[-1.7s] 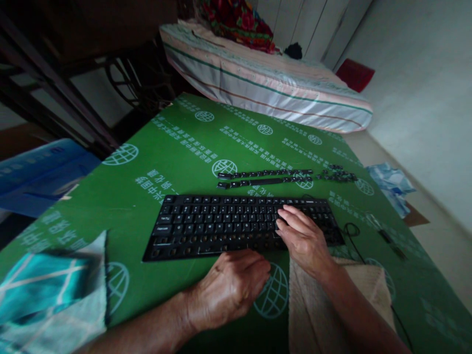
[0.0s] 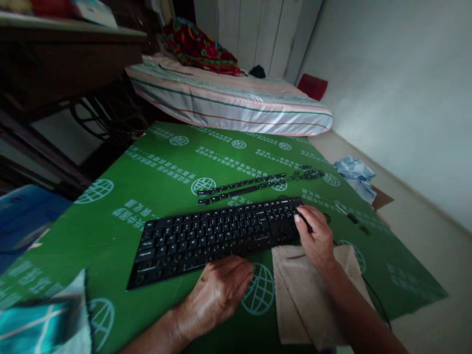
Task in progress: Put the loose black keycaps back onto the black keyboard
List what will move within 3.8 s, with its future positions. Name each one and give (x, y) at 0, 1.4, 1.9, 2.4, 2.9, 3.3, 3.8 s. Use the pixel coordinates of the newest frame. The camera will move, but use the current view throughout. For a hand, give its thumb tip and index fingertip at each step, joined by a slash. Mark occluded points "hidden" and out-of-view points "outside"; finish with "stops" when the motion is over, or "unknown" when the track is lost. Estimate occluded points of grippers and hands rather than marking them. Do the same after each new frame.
left hand: (251, 275)/(257, 275) (246, 270)/(252, 268) (244, 267)/(250, 262) (244, 267)/(249, 260) (241, 269)/(250, 262) (245, 276)/(257, 266) unknown
right hand: (299, 219)/(295, 209) (308, 216)/(305, 212) (305, 216)/(302, 212) (302, 216)/(299, 212) (302, 217)/(300, 213) (305, 215)/(302, 212) (315, 212)/(305, 209)

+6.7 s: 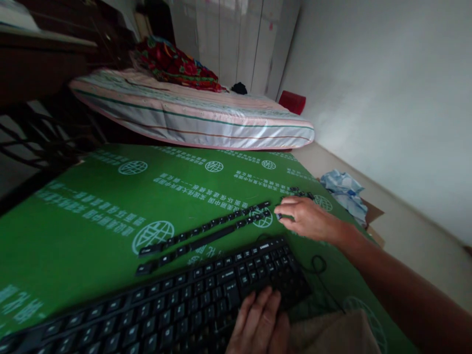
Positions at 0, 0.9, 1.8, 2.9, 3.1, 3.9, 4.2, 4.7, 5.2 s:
small black keycap: (279, 216) (303, 353) (281, 279) (280, 280) (281, 279) (283, 281) (285, 280) (283, 283) hidden
right hand: (280, 219)/(278, 223) outside (286, 282)/(282, 276) (283, 282)/(279, 278) (283, 282)/(279, 277) (287, 284)/(282, 280) stops

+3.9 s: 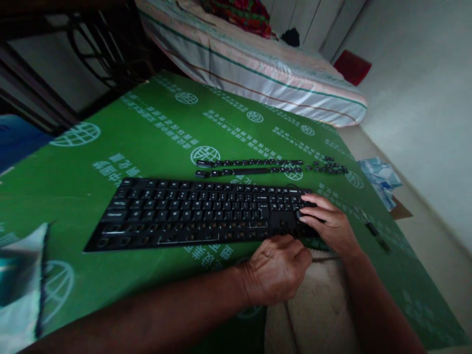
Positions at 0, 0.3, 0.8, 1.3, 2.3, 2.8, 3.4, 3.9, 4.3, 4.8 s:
left hand: (303, 266)/(300, 269) (304, 270)/(300, 271) (302, 271)/(300, 271) (300, 239)/(305, 228) (296, 237)/(303, 224) (296, 237)/(302, 226) (297, 235)/(303, 225) (296, 235)/(302, 223) (296, 236)/(302, 224) (299, 243)/(302, 236)

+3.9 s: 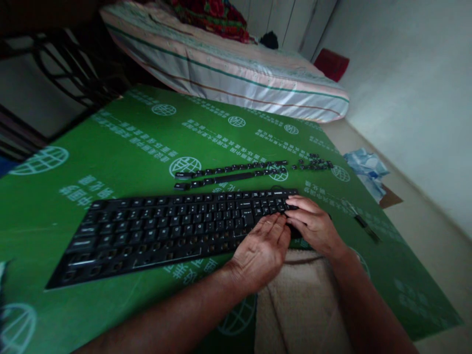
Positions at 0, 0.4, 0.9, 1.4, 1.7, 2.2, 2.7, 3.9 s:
left hand: (283, 240)/(289, 227) (284, 241)/(289, 228) (286, 249)/(290, 240) (289, 254)/(290, 248) (288, 253)/(289, 249) (286, 252)/(289, 248) (283, 250)/(288, 248) (283, 250)/(287, 250)
right hand: (288, 217)/(283, 216) (289, 220)/(281, 218) (291, 224)/(282, 218) (289, 225)/(282, 219) (293, 222)/(283, 215) (295, 217)/(286, 212) (300, 212)/(292, 203) (287, 218)/(281, 207)

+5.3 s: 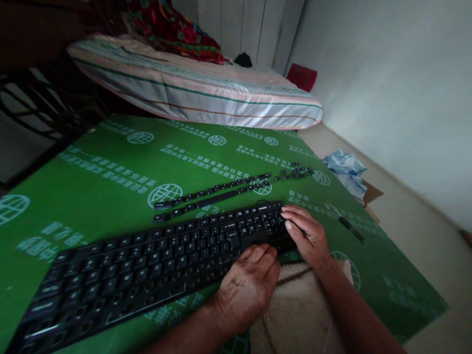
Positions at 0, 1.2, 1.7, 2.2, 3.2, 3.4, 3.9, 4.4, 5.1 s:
small black keycap: hidden hidden hidden (276, 176) (276, 267) (277, 254) (281, 232) stops
right hand: (288, 225)/(279, 217) (289, 166)/(289, 162) unknown

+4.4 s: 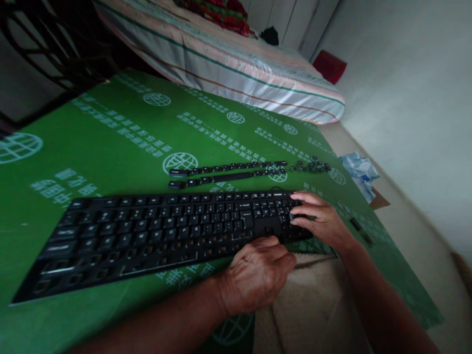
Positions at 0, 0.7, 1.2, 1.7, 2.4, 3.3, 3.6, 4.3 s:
right hand: (293, 219)/(290, 216) (293, 220)/(290, 217) (293, 221)/(289, 218) (293, 219)/(288, 218) (292, 220)/(287, 218) (297, 227)/(292, 217) (292, 230)/(288, 220) (314, 216)/(307, 207)

